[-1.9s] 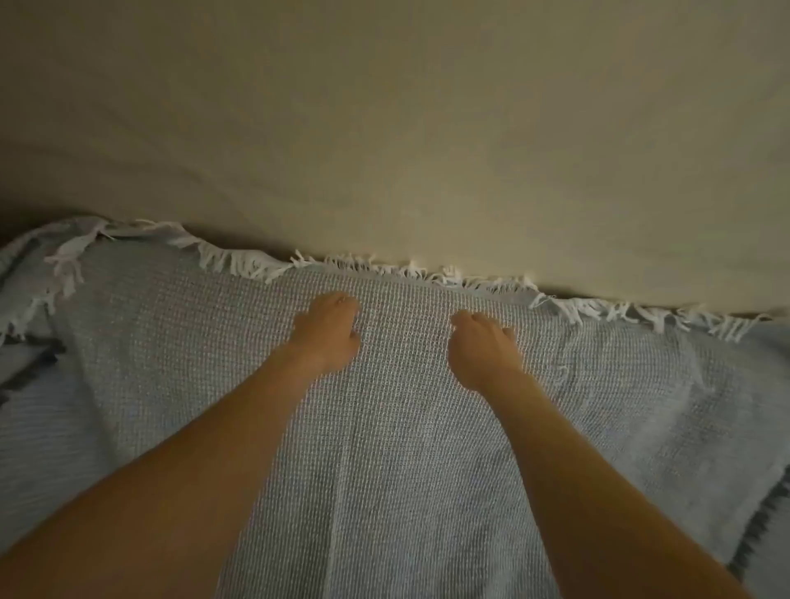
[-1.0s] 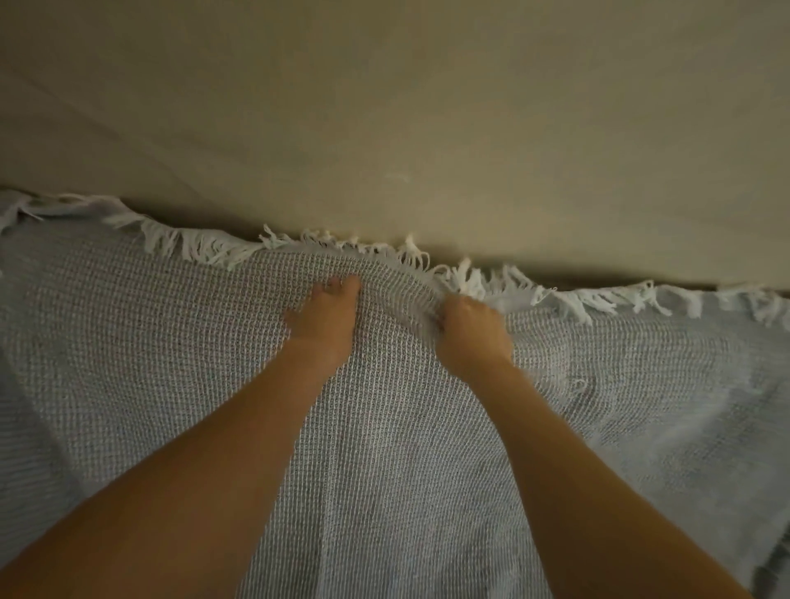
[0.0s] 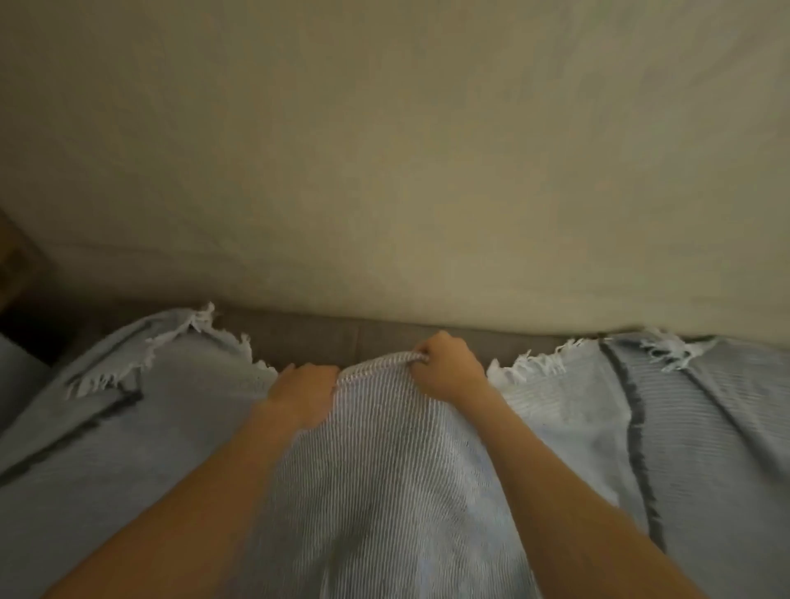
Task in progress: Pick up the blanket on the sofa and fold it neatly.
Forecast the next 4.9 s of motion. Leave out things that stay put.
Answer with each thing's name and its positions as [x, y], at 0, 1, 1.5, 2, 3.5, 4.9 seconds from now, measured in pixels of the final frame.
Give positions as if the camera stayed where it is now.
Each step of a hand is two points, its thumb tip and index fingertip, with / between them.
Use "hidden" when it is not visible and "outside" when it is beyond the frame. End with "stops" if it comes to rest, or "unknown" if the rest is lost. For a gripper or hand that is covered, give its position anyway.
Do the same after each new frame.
grey-blue fringed blanket: [377, 482] outside [402, 574] outside outside outside
left hand: [340, 382]/[336, 386] [478, 150]/[499, 174] [307, 222]/[322, 229] [359, 349]/[362, 338] [327, 435]/[312, 414] [382, 506]/[345, 544]
right hand: [416, 366]/[418, 376] [470, 189]/[496, 189] [469, 494]/[469, 447] [458, 406]/[465, 418] [509, 517]/[527, 546] [598, 466]/[609, 421]

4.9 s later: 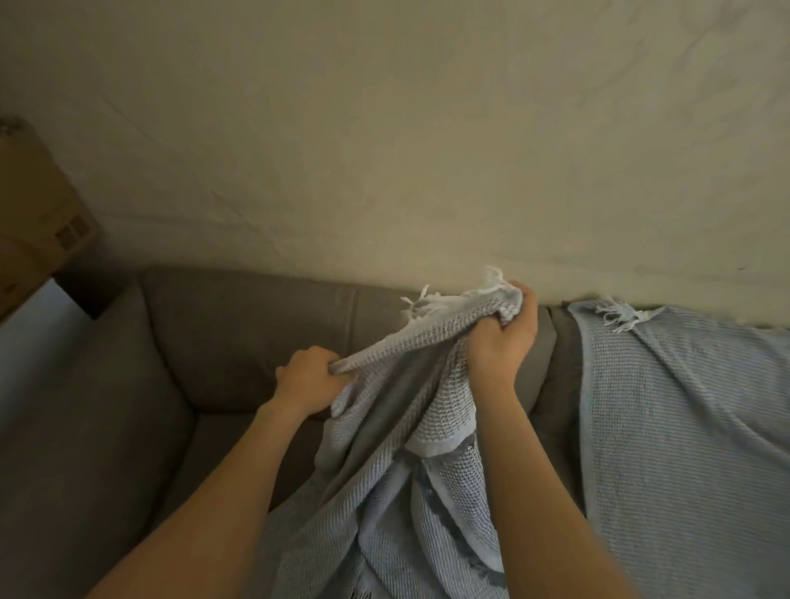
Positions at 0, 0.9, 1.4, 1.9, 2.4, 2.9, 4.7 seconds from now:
grey-blue fringed blanket: [401, 463] [390, 475] [383, 458] [367, 477] [386, 400] [382, 288] [395, 451]
left hand: [361, 368]/[335, 390] [397, 387]/[393, 364] [342, 340]/[348, 340] [385, 350]/[364, 351] [337, 281]/[335, 295] [332, 172]/[330, 163] [355, 337]/[359, 356]
right hand: [494, 321]/[497, 287] [398, 330]/[402, 345] [486, 317]/[488, 290] [389, 345]/[384, 343] [418, 194]/[398, 165] [407, 28]/outside [427, 388]/[432, 392]

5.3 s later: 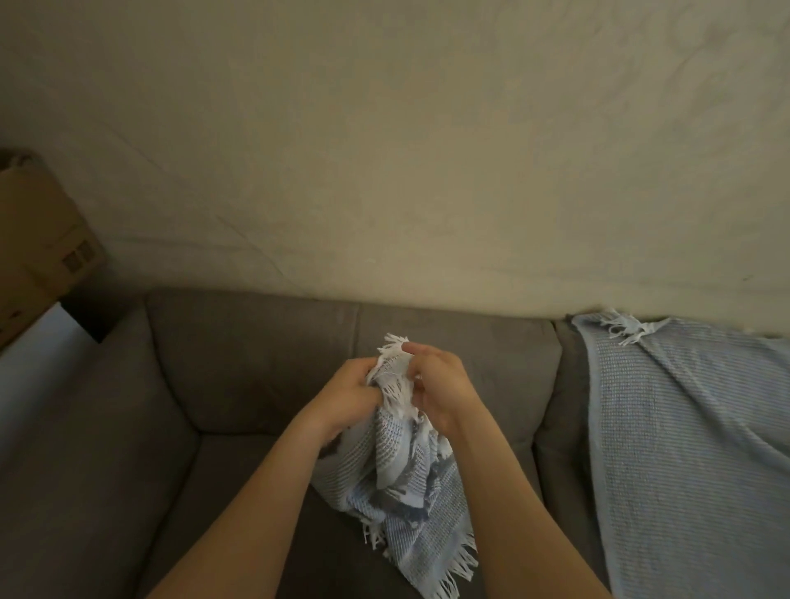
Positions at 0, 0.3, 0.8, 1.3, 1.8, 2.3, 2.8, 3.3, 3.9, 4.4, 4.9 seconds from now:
grey-blue fringed blanket: [401, 475] [401, 467] [397, 465] [394, 463] [392, 456] [391, 459] [392, 455] [390, 460] [391, 462] [391, 468] [387, 462]
left hand: [387, 395]/[407, 375] [388, 382]/[400, 358] [385, 372]/[389, 371] [370, 351]/[379, 349] [377, 349]/[388, 360] [401, 382]/[399, 381] [364, 353]/[364, 371] [369, 347]/[384, 360] [357, 355]/[368, 355] [349, 358]/[367, 365] [370, 358]/[382, 353]
right hand: [408, 377]/[399, 354] [414, 379]/[404, 364] [418, 357]/[396, 354] [394, 357]/[398, 362] [405, 330]/[424, 355] [394, 330]/[407, 356] [408, 328]/[417, 351] [388, 356]/[398, 374] [405, 359]/[392, 365] [381, 390]/[383, 393] [376, 364]/[375, 348]

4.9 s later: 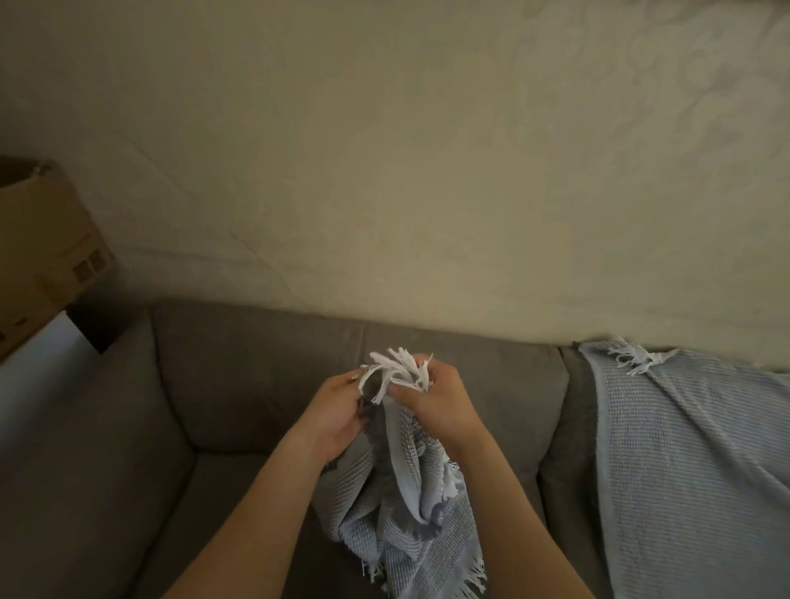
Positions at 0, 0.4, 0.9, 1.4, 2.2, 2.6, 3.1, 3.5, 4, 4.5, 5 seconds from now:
grey-blue fringed blanket: [399, 492] [401, 492] [401, 493] [404, 476] [402, 406] [390, 424] [390, 435] [385, 443] [384, 459] [408, 435] [451, 441]
left hand: [383, 381]/[395, 376] [390, 381]/[404, 373] [402, 384]/[408, 369] [373, 342]/[384, 342] [373, 230]/[387, 232] [368, 240]/[377, 243] [365, 289]/[383, 262] [382, 292]/[400, 276] [384, 307]/[400, 284] [361, 258]/[370, 227] [432, 288]/[441, 268]
right hand: [391, 387]/[390, 371] [390, 383]/[401, 360] [398, 377]/[417, 367] [425, 393]/[425, 391] [463, 270]/[464, 239] [388, 345]/[413, 326] [427, 363]/[423, 360] [409, 394]/[399, 376] [396, 354]/[404, 379] [432, 344]/[437, 357] [521, 336]/[517, 346]

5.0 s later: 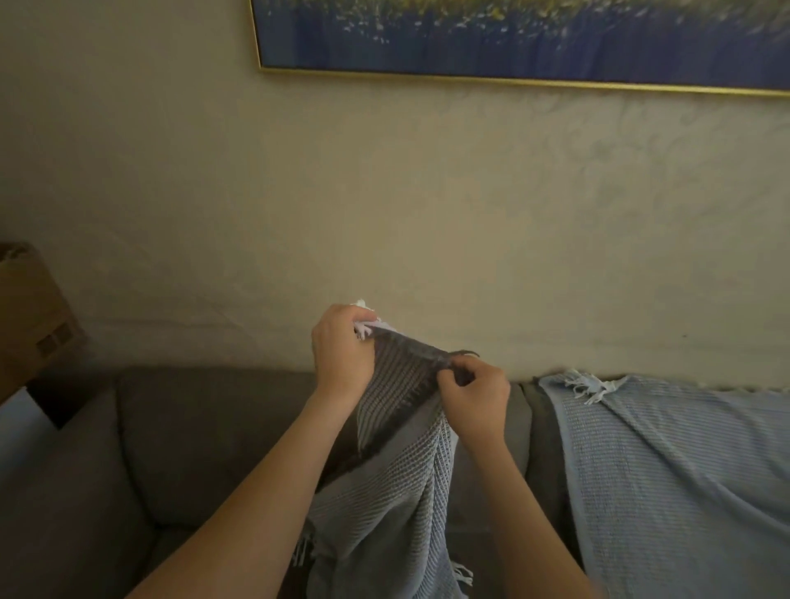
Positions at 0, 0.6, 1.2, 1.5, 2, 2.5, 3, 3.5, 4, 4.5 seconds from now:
grey-blue fringed blanket: [389, 475] [422, 530] [432, 526] [447, 476] [410, 470] [352, 517] [338, 530] [341, 528] [357, 519] [367, 531]
left hand: [367, 335]/[373, 316] [422, 346]/[425, 339] [399, 332]/[403, 317] [349, 325]/[345, 312] [285, 317]/[277, 308] [251, 333]/[240, 315] [247, 340]/[241, 330] [258, 341]/[252, 331] [254, 402]/[255, 378] [299, 424]/[288, 431]
right hand: [446, 371]/[441, 380] [428, 437]/[457, 461] [460, 489]/[469, 489] [542, 392]/[538, 380] [452, 405]/[426, 368] [413, 478]/[414, 469] [392, 502]/[409, 506] [398, 478]/[421, 495] [457, 445]/[446, 425] [430, 412]/[434, 400]

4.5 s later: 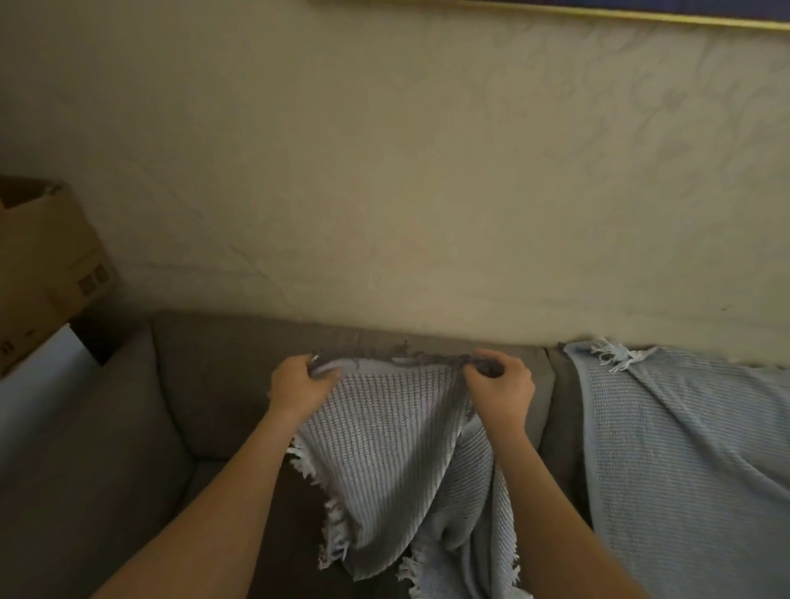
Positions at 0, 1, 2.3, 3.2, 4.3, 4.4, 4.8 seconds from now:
grey-blue fringed blanket: [407, 469] [411, 470] [405, 483] [393, 478] [362, 399] [358, 405] [359, 429]
left hand: [341, 369]/[330, 374] [323, 391]/[320, 389] [379, 411]/[346, 413] [412, 362]/[399, 378] [320, 218]/[314, 249] [344, 237]/[335, 258] [391, 301]/[374, 299]
right hand: [472, 365]/[475, 353] [437, 366]/[445, 366] [431, 362]/[430, 359] [404, 338]/[425, 373] [428, 334]/[434, 304] [413, 357]/[401, 329] [375, 318]/[383, 309]

